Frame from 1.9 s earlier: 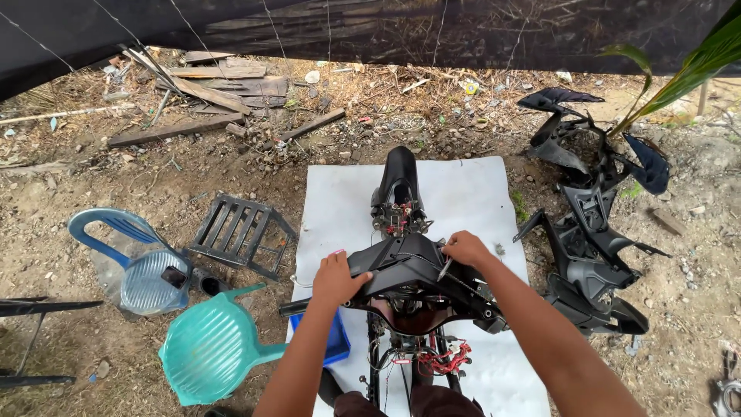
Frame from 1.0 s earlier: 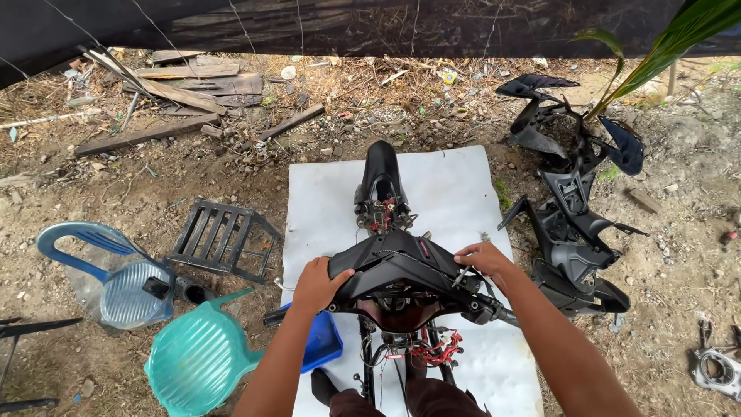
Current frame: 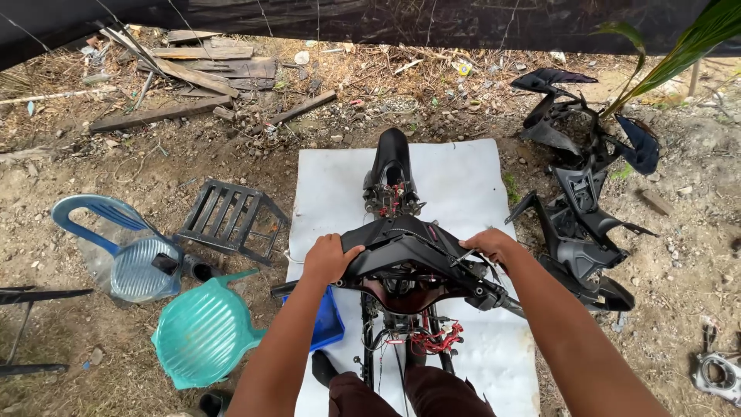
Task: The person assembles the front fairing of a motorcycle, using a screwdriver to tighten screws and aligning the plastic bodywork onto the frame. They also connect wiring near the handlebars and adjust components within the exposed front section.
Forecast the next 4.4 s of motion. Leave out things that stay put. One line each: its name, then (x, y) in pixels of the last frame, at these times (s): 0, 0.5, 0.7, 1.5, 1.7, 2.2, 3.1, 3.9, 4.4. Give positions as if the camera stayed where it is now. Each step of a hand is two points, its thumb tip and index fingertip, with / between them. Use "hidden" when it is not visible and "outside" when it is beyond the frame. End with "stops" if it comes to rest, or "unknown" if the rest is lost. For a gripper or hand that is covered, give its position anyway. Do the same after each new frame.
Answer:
red and black screwdriver: (465, 256) (463, 255) (469, 254) (466, 256) (467, 257) (439, 299) (440, 322) (445, 315) (508, 310)
right hand: (461, 243)/(475, 249) (465, 246)/(480, 251) (467, 245)/(481, 249) (468, 244)/(481, 252) (470, 246)/(483, 252) (429, 289)/(434, 289) (397, 295)/(408, 289) (403, 294)/(407, 293) (491, 276)/(500, 264)

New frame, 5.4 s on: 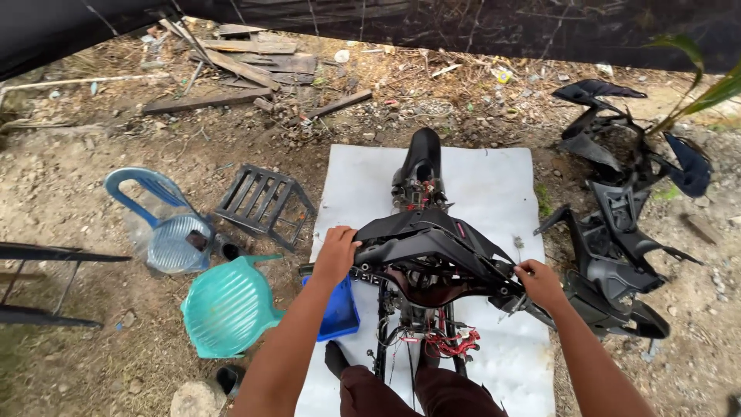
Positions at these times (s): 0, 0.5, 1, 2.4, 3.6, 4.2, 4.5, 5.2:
red and black screwdriver: (518, 301) (518, 296) (518, 293) (517, 300) (519, 282) (524, 284) (523, 285) (530, 284)
left hand: (359, 244)/(356, 232) (356, 243)/(350, 231) (346, 251)/(346, 241) (347, 248)/(346, 241) (333, 226)/(329, 228) (350, 233)/(342, 228) stops
right hand: (516, 268)/(516, 269) (519, 266)/(518, 268) (516, 266)/(517, 267) (516, 263)/(517, 266) (485, 237)/(488, 262) (508, 265)/(490, 263) (494, 273)/(487, 272) (493, 271)/(489, 274)

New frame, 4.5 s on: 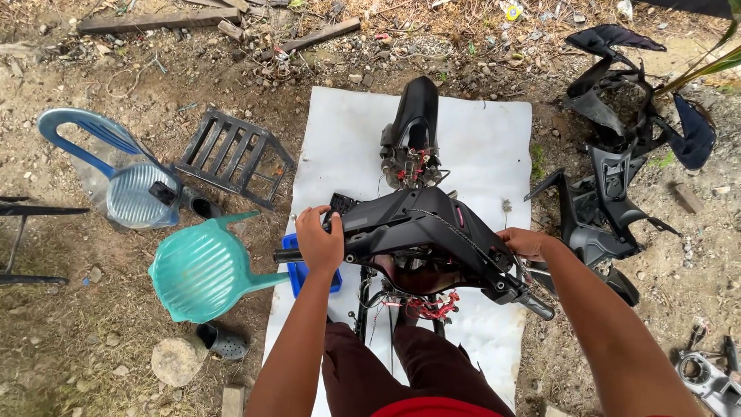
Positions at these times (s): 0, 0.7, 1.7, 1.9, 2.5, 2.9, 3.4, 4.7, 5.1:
black handlebar fairing assembly: (423, 228) (421, 227) (420, 226) (421, 225) (426, 225) (433, 224) (436, 229) (410, 250) (410, 250)
red and black screwdriver: (520, 265) (527, 263) hidden hidden hidden hidden hidden outside outside
left hand: (337, 215)/(330, 210) (338, 214)/(332, 210) (335, 213)/(331, 213) (336, 213)/(333, 213) (337, 215)/(335, 215) (339, 215)/(337, 215) (340, 216)/(338, 218) (305, 325)/(308, 315) (307, 335)/(314, 327)
right hand: (491, 251)/(483, 249) (489, 247)/(484, 250) (483, 248)/(480, 253) (487, 259)/(475, 250) (491, 258)/(488, 251) (488, 251)/(499, 261) (489, 250)/(489, 260) outside outside

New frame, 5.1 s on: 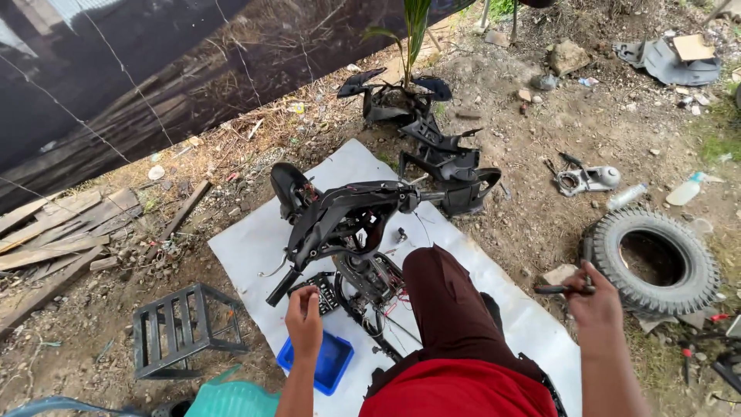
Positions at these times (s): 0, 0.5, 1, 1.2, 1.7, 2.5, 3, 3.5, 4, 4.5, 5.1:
black handlebar fairing assembly: (339, 215) (339, 215) (333, 198) (335, 202) (325, 198) (331, 203) (331, 208) (328, 208) (328, 211) (328, 207) (328, 204)
red and black screwdriver: (563, 288) (541, 233) (571, 187) (561, 180) (529, 159) (409, 162) (401, 169) stops
left hand: (314, 295)/(315, 289) (375, 263)/(374, 260) (393, 190)/(394, 202) (386, 188)/(387, 208) (372, 191)/(373, 197) (385, 200)/(384, 203) (385, 191)/(383, 198) stops
right hand: (589, 264)/(584, 264) (544, 208)/(539, 209) (556, 170)/(550, 178) (543, 160)/(540, 168) (507, 148)/(507, 158) (388, 172)/(389, 175) (380, 189)/(381, 194) (384, 192)/(382, 197) (384, 192)/(381, 197) (383, 188)/(382, 196) (383, 187)/(385, 192)

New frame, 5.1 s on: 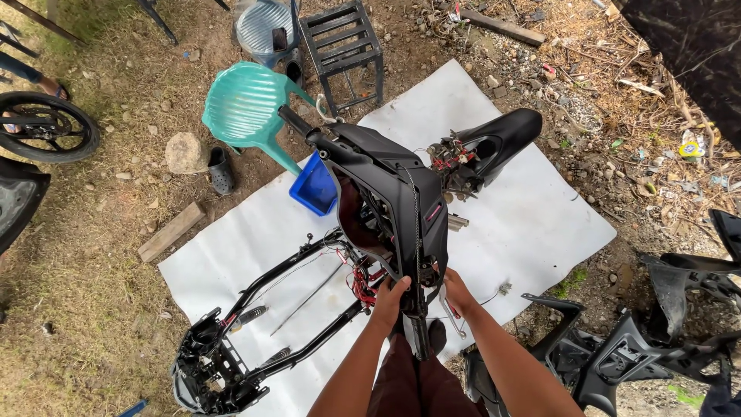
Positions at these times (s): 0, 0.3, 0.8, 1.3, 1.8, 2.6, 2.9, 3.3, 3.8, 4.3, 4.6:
left hand: (407, 278)/(410, 277) (407, 278)/(409, 274) (407, 279)/(409, 272) (407, 279)/(409, 272) (408, 279)/(410, 274) (407, 280)/(408, 279) (375, 276)/(390, 270) (385, 264)/(400, 264) (388, 265)/(400, 260) (390, 264)/(403, 263) (388, 266)/(405, 264)
right hand: (430, 273)/(424, 275) (430, 272)/(425, 275) (430, 270)/(425, 273) (433, 271)/(425, 271) (433, 265)/(425, 268) (425, 252)/(417, 253) (421, 254)/(413, 253) (420, 263)/(412, 260) (438, 279)/(438, 287) (434, 243)/(433, 236) (438, 256)/(435, 254)

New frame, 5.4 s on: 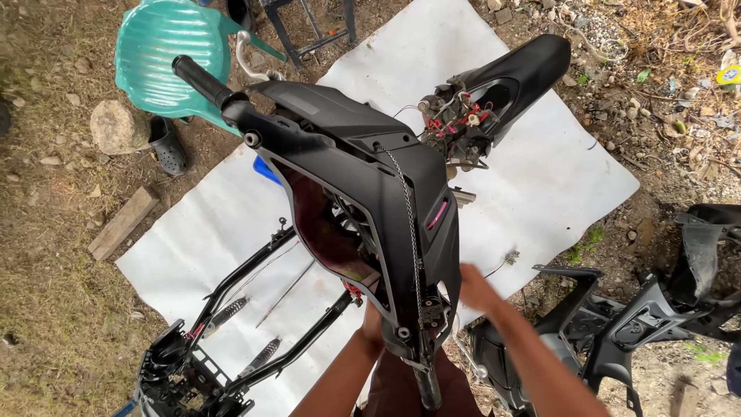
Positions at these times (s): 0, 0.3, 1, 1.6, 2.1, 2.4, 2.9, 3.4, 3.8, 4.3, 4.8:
black handlebar fairing assembly: (384, 181) (383, 180) (384, 173) (386, 171) (385, 168) (383, 170) (382, 165) (382, 164) (380, 167) (380, 164) (376, 161)
left hand: (377, 292)/(394, 280) (376, 290)/(391, 278) (392, 288)/(403, 277) (393, 290)/(404, 282) (405, 295)/(408, 282) (398, 293)/(403, 277) (389, 287)/(400, 274) (384, 283)/(396, 270) (392, 285)/(405, 273) (391, 288)/(414, 279) (399, 299)/(394, 282)
right hand: (440, 277)/(435, 278) (440, 272)/(438, 273) (447, 259)/(442, 261) (444, 276)/(443, 271) (438, 285)/(428, 286) (422, 298)/(418, 284) (438, 291)/(441, 267) (440, 272)/(431, 269) (438, 281)/(430, 270) (444, 288)/(436, 283) (442, 278)/(428, 278)

